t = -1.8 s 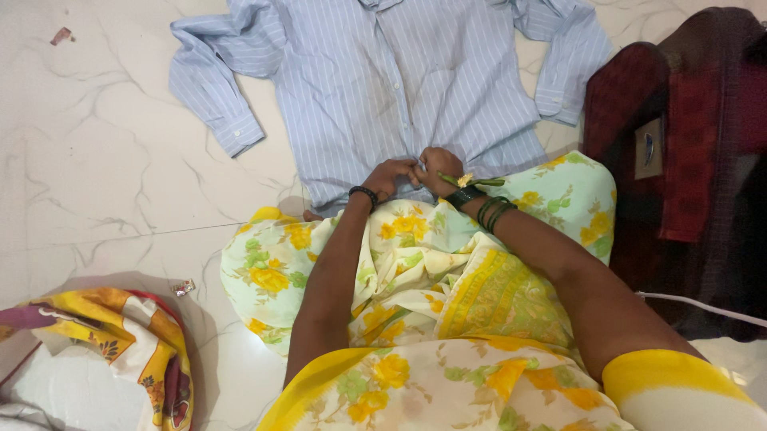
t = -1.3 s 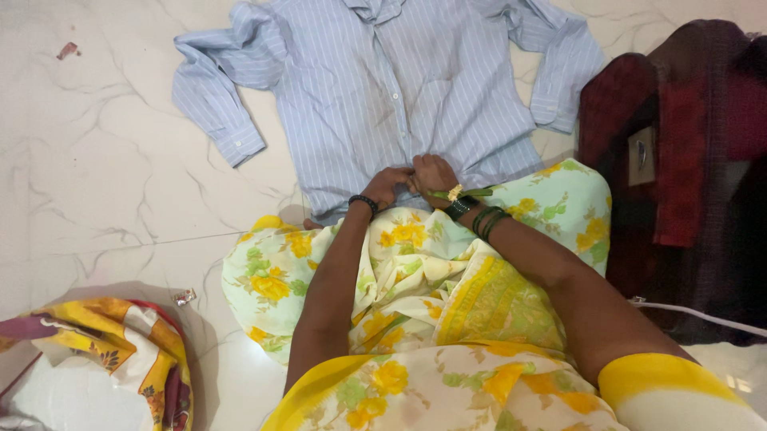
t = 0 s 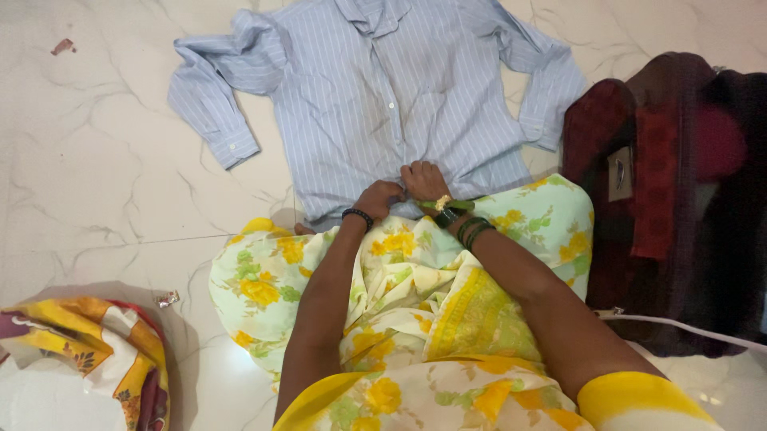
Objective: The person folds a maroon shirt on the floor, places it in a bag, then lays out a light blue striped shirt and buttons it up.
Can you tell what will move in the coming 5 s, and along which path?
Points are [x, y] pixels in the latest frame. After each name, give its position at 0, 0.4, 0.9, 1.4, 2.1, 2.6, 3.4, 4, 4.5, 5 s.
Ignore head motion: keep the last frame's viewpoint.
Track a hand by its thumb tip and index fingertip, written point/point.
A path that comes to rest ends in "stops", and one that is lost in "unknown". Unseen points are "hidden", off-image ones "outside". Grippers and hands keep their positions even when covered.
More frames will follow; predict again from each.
light blue striped shirt: [391, 105] [391, 103] [391, 117] stops
left hand: [386, 206]/[403, 199] [376, 191]/[390, 179] [346, 203]/[348, 197] [391, 200]/[407, 188] [387, 207]/[403, 196] [385, 210]/[402, 197] [386, 203]/[400, 199] [386, 204]/[402, 194] stops
right hand: [410, 180]/[410, 175] [410, 173]/[411, 163] [440, 176]/[444, 168] [414, 172]/[418, 165] [410, 175]/[417, 171] [405, 175]/[407, 173] [404, 181]/[406, 173] [404, 180]/[406, 175] [404, 181]/[406, 177] [403, 184]/[401, 179]

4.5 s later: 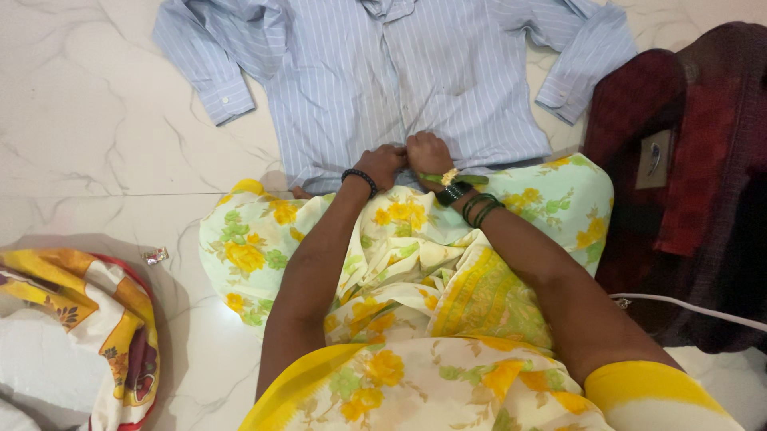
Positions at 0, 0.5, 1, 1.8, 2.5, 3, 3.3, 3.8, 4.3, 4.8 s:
left hand: [390, 175]/[408, 164] [390, 174]/[406, 164] [387, 178]/[406, 168] [387, 175]/[407, 165] [387, 175]/[405, 166] [389, 178]/[405, 166] [386, 178]/[403, 167] [389, 173]/[407, 164] [385, 171]/[402, 157] [374, 169]/[384, 158]
right hand: [411, 152]/[414, 148] [410, 156]/[409, 150] [412, 153]/[412, 146] [411, 153]/[411, 146] [411, 153]/[410, 147] [410, 150]/[410, 144] [412, 152]/[408, 146] [415, 150]/[417, 126] [422, 159]/[419, 156] [408, 141]/[415, 128]

